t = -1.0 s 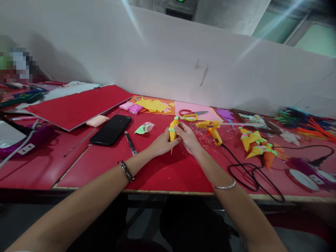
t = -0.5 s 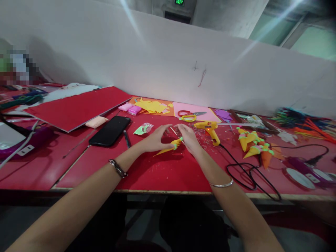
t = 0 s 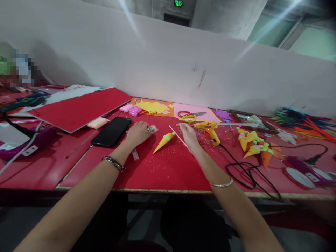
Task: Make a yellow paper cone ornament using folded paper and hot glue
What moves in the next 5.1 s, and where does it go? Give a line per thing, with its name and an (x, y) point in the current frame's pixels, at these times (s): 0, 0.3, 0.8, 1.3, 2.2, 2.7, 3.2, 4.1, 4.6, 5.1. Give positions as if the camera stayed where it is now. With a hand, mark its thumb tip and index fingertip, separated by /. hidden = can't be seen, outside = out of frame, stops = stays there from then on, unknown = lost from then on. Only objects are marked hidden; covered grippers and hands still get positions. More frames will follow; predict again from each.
yellow paper cone ornament: (165, 141) (165, 141) (165, 141) (165, 141) (165, 141) (165, 141) (168, 142) (161, 125) (158, 120) (161, 120)
small plastic bag of green clay: (151, 130) (155, 132) (158, 127) (159, 129) (161, 132) (150, 127) (144, 129) stops
left hand: (153, 131)/(148, 130) (158, 134)/(155, 127) (162, 127)/(161, 124) (165, 127)/(165, 125) (170, 132)/(168, 134) (153, 127)/(151, 122) (175, 145)/(171, 132) (164, 127)/(164, 130) (162, 124)/(164, 127) (166, 130)/(168, 129)
right hand: (181, 124)/(177, 125) (178, 125)/(176, 126) (174, 129)/(171, 126) (170, 132)/(166, 127) (174, 128)/(173, 129) (178, 126)/(176, 126) (178, 125)/(176, 126) (180, 124)/(178, 125) (177, 125)/(174, 128) (174, 127)/(171, 125)

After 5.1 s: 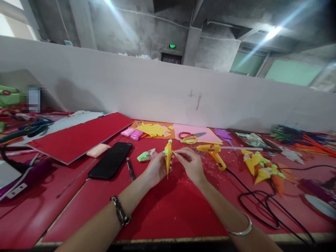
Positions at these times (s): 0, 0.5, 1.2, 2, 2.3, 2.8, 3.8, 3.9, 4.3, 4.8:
yellow paper cone ornament: (168, 154) (173, 156) (174, 155) (172, 153) (172, 156) (169, 161) stops
small plastic bag of green clay: (146, 155) (146, 155) (146, 155) (146, 155) (146, 155) (151, 154) (167, 160) (165, 159) (150, 151) (146, 159)
left hand: (169, 156)/(172, 155) (173, 158)/(173, 155) (174, 159)/(175, 156) (175, 158)/(176, 160) (173, 160)/(169, 166) (154, 156)/(147, 150) (165, 161)/(166, 164) (164, 159)/(165, 162) (151, 151)/(148, 144) (172, 157)/(171, 163)
right hand: (178, 154)/(175, 152) (177, 154)/(173, 151) (176, 154)/(178, 148) (182, 152)/(176, 143) (181, 151)/(178, 143) (176, 158)/(177, 145) (177, 155)/(175, 154) (181, 152)/(179, 151) (178, 153)/(178, 151) (175, 158)/(170, 155)

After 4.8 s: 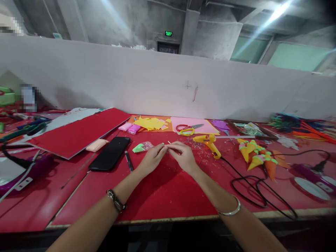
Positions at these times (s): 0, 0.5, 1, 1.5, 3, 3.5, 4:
left hand: (167, 148)/(167, 154) (156, 139)/(157, 143) (156, 140)/(154, 146) (153, 146)/(158, 143) (168, 149)/(167, 148) (162, 142)/(166, 143) (169, 148)/(166, 141)
right hand: (170, 149)/(165, 147) (175, 143)/(176, 143) (175, 143)/(173, 142) (172, 146)/(171, 144) (175, 144)/(173, 143) (176, 143)/(173, 141) (175, 144)/(173, 140)

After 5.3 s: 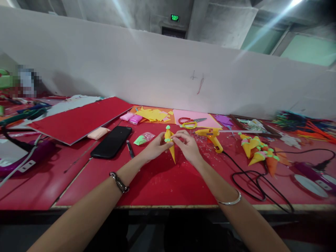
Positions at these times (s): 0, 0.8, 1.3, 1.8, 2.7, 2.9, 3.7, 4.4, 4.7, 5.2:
yellow paper cone ornament: (170, 141) (170, 143) (170, 143) (160, 136) (156, 135) (159, 135) (162, 137) (162, 134) (159, 133) (161, 135)
left hand: (175, 143)/(173, 140) (175, 145)/(175, 137) (175, 144)/(177, 137) (159, 132)/(163, 134) (157, 129)/(160, 134) (165, 132)/(163, 135) (173, 137)/(169, 139) (171, 136)/(168, 138) (169, 136)/(167, 138) (173, 139)/(168, 141)
right hand: (174, 138)/(171, 138) (172, 142)/(171, 134) (178, 136)/(173, 131) (169, 145)/(167, 139) (171, 142)/(172, 140) (172, 140)/(169, 139) (173, 141)/(169, 137) (177, 136)/(175, 136) (189, 129)/(185, 128) (179, 135)/(177, 136)

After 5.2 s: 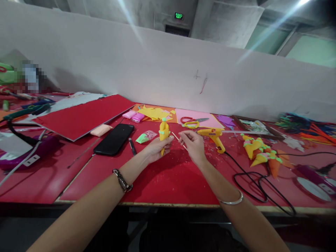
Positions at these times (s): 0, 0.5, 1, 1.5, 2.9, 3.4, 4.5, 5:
yellow paper cone ornament: (164, 133) (163, 132) (164, 133) (169, 137) (172, 137) (167, 134) (167, 136) (169, 138)
left hand: (176, 138)/(170, 140) (174, 134)/(175, 138) (175, 135)/(175, 139) (179, 140)/(173, 145) (182, 143)/(174, 147) (177, 136)/(176, 142) (165, 127)/(172, 140) (168, 129)/(173, 142)
right hand: (182, 134)/(180, 134) (181, 134)/(179, 134) (180, 134)/(179, 131) (176, 138)/(173, 135) (175, 139)/(176, 132) (176, 137)/(175, 134) (182, 134)/(178, 130) (179, 136)/(176, 133)

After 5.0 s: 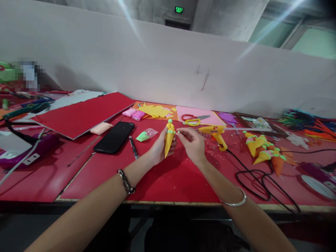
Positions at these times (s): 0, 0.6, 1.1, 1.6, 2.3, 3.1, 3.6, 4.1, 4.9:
yellow paper cone ornament: (170, 136) (171, 137) (171, 137) (172, 138) (177, 138) (178, 146) (176, 148) (174, 156) (164, 140)
left hand: (168, 126)/(174, 140) (171, 127)/(176, 140) (171, 128)/(175, 141) (172, 129)/(176, 142) (183, 144)/(182, 132) (185, 154)/(183, 141) (185, 160)/(185, 140) (185, 161)/(187, 149) (173, 140)/(175, 136)
right hand: (180, 133)/(177, 130) (178, 134)/(174, 130) (177, 133)/(176, 127) (177, 135)/(175, 127) (181, 141)/(177, 125) (171, 149)/(172, 149) (170, 155)/(169, 155) (169, 160)/(168, 157) (172, 152)/(166, 156)

